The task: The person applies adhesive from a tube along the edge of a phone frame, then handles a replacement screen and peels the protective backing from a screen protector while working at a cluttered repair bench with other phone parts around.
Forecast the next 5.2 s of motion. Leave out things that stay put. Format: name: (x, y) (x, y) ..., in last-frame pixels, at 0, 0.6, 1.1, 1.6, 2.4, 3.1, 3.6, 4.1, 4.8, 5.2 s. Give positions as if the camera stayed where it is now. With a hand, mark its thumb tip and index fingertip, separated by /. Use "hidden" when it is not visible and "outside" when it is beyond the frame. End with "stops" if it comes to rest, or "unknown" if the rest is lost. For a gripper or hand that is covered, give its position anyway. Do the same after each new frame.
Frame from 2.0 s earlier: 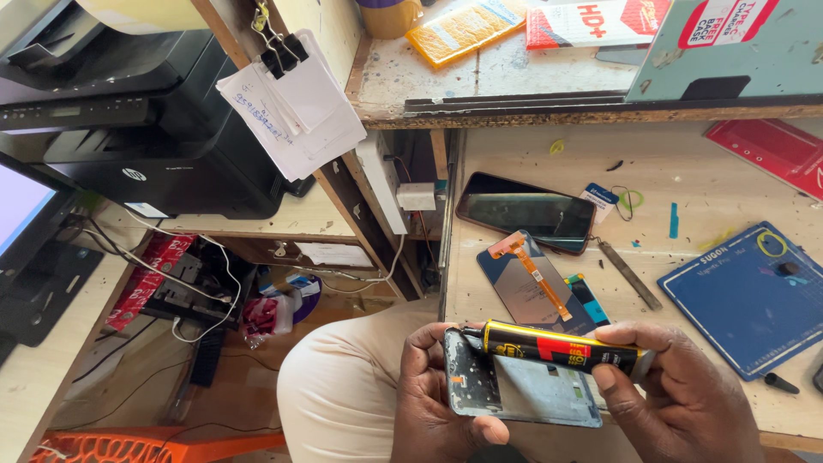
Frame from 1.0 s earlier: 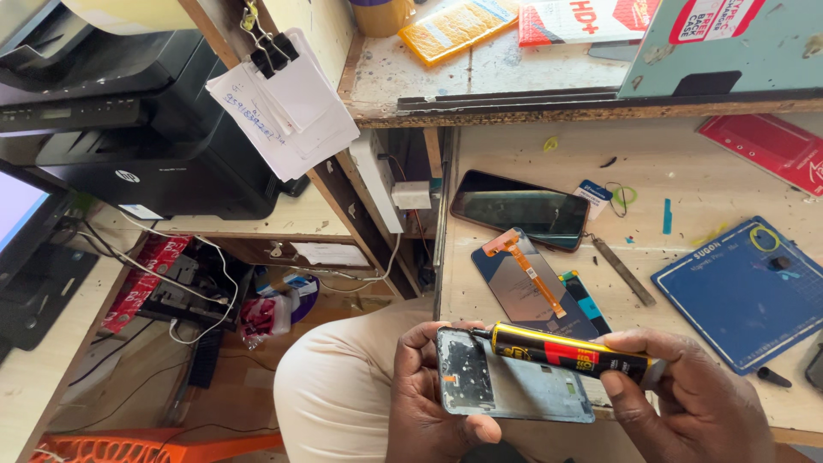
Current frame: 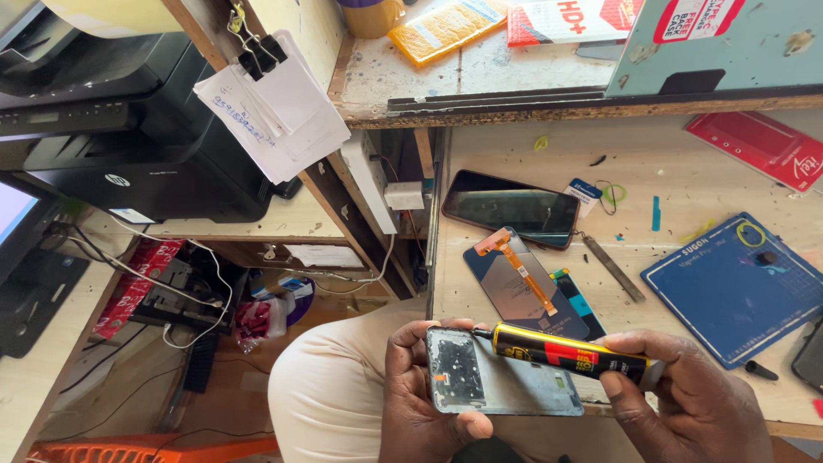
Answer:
gray and black phone frame: (503, 377) (503, 377) (503, 377) (478, 391) (468, 391) stops
black and yellow adhesive tube: (574, 354) (579, 355) (591, 358) (577, 392) (540, 391) (544, 385) (551, 377) (556, 372) (555, 371) (562, 363)
left hand: (483, 428)/(436, 323) (483, 430)/(436, 325) (479, 436)/(428, 315) outside/(412, 375) outside/(408, 386) stops
right hand: (615, 382)/(619, 345) (624, 384)/(627, 346) (634, 387)/(640, 353) (623, 417)/(627, 378) (581, 415)/(583, 373) (588, 414)/(589, 376) (592, 407)/(593, 371) (597, 406)/(599, 370) (588, 396)/(597, 360) (598, 394)/(601, 355)

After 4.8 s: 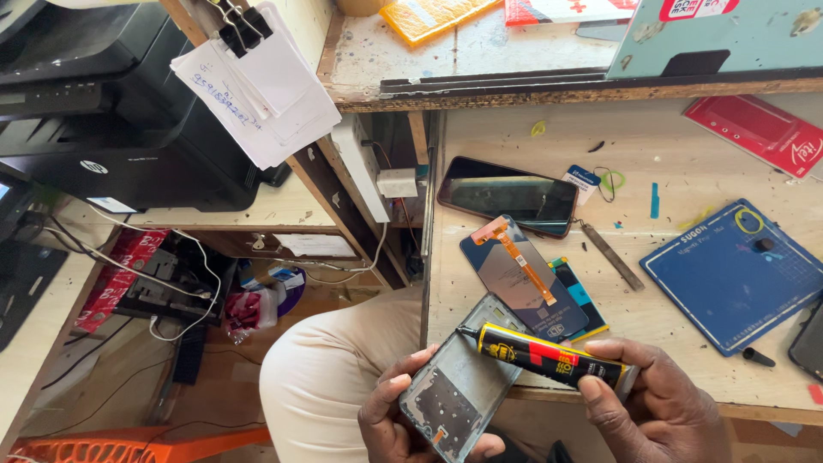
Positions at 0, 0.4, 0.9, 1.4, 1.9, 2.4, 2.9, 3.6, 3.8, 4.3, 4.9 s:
gray and black phone frame: (467, 379) (466, 379) (465, 382) (437, 379) (439, 382) (439, 382) (438, 383) (434, 384) stops
black and yellow adhesive tube: (554, 359) (561, 351) (579, 336) (597, 333) (583, 361) (581, 365) (582, 369) (584, 374) stops
left hand: (500, 453)/(404, 381) (498, 454)/(404, 379) (492, 454)/(398, 377) (384, 366)/(404, 288) (381, 358)/(409, 290) (387, 358)/(409, 290) (386, 358)/(408, 291) (379, 359)/(402, 292) (374, 357)/(401, 292) (373, 359)/(401, 293) (374, 365)/(399, 293)
right hand: (588, 384)/(597, 347) (597, 381)/(601, 342) (615, 365)/(623, 330) (652, 338)/(659, 292) (640, 361)/(634, 311) (631, 366)/(625, 316) (634, 369)/(625, 318) stops

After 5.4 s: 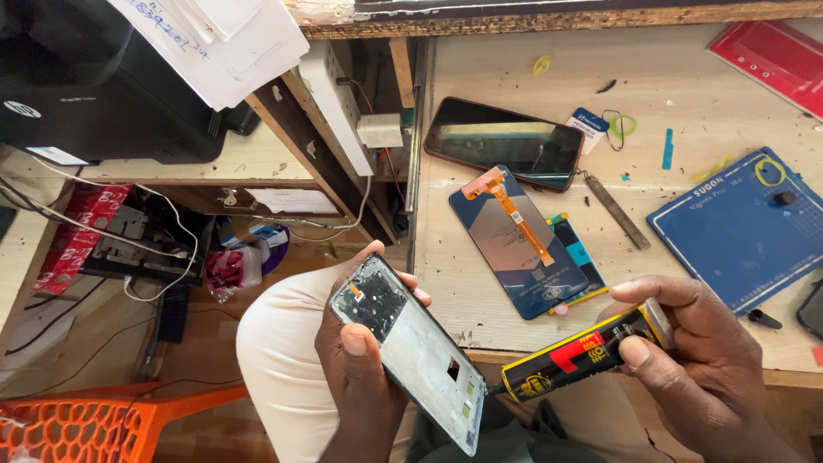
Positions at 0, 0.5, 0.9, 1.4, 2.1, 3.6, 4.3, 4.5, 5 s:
black and yellow adhesive tube: (583, 352) (581, 360) (582, 365) (583, 373) (584, 382) (585, 363) (579, 342) (578, 329) (585, 311)
left hand: (346, 337)/(374, 252) (351, 338)/(375, 253) (357, 341)/(376, 252) (364, 346)/(376, 252) (363, 350)/(372, 254) (354, 359)/(367, 257) (343, 354)/(365, 259) (341, 350)/(365, 256) (364, 240)/(461, 249)
right hand: (639, 347)/(624, 293) (639, 353)/(624, 300) (642, 359)/(625, 304) (644, 366)/(626, 307) (644, 374)/(626, 313) (639, 359)/(625, 302) (628, 342)/(623, 288) (626, 329)/(626, 282) (595, 269)/(573, 272)

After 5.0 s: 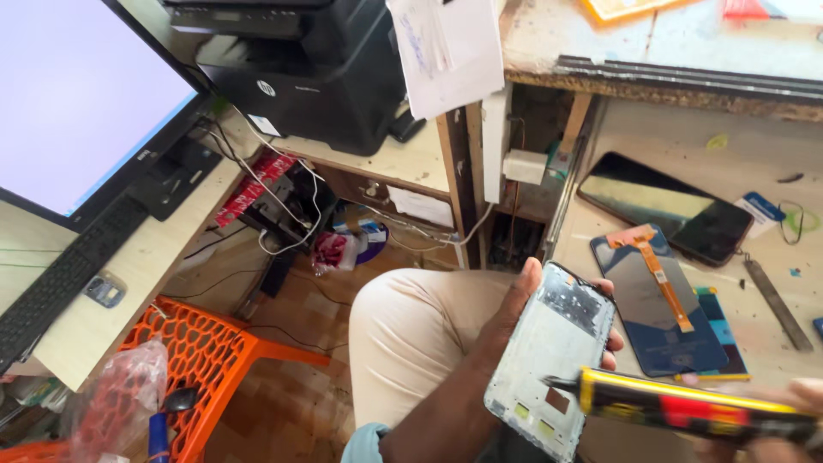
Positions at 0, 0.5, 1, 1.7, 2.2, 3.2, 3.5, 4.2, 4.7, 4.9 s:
black and yellow adhesive tube: (694, 410) (639, 405) (639, 417) (627, 409) (633, 392) (639, 366) (639, 358) (645, 340) (648, 330) (640, 342)
left hand: (526, 256)/(611, 292) (520, 250)/(612, 289) (524, 251)/(613, 285) (523, 256)/(599, 294) (524, 249)/(619, 283) (525, 263)/(605, 293) (524, 258)/(611, 287) (517, 274)/(602, 301) (514, 272)/(604, 299) (516, 273)/(594, 303)
right hand: (720, 369)/(688, 366) (724, 379)/(683, 390) (704, 412)/(697, 380) (712, 392)/(688, 372) (700, 406)/(701, 369) (705, 385)/(728, 351) (705, 379)/(727, 348) (705, 363)/(730, 328) (704, 355)/(731, 319) (703, 363)/(728, 327)

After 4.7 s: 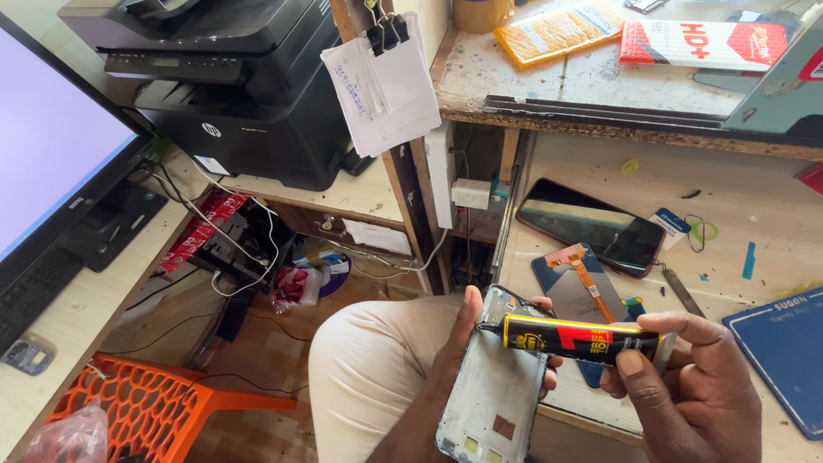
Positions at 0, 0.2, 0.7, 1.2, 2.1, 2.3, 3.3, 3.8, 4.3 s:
black and yellow adhesive tube: (584, 340) (578, 351) (584, 333) (581, 335) (586, 314) (587, 311) (602, 318) (637, 319) outside
left hand: (458, 299)/(541, 315) (461, 299)/(534, 320) (460, 293)/(541, 314) (459, 290)/(538, 314) (454, 292)/(539, 337) (454, 292)/(538, 339) (457, 291)/(543, 332) (455, 292)/(533, 308) (456, 297)/(528, 331)
right hand: (631, 357)/(649, 323) (631, 364)/(648, 330) (633, 355)/(652, 320) (631, 355)/(648, 320) (631, 337)/(651, 300) (631, 338)/(652, 300) (642, 344)/(666, 310) (685, 346)/(710, 317) outside

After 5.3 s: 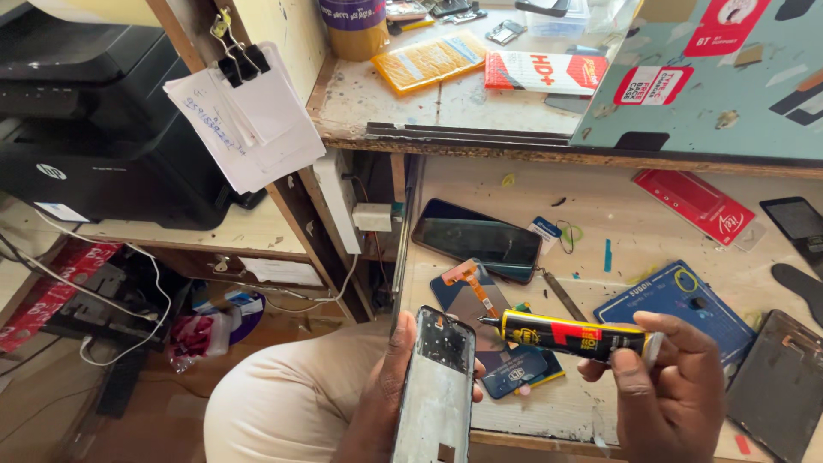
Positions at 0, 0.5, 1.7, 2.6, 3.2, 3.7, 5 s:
gray and black phone frame: (435, 397) (441, 402) (445, 397) (448, 401) stops
black and yellow adhesive tube: (576, 337) (570, 348) (572, 349) (570, 369) (573, 378) (575, 386) (580, 416)
right hand: (627, 354)/(645, 320) (619, 363)/(637, 329) (620, 364)/(637, 331) (623, 373)/(634, 338) (627, 380)/(639, 346) (628, 385)/(637, 349) (635, 408)/(636, 365)

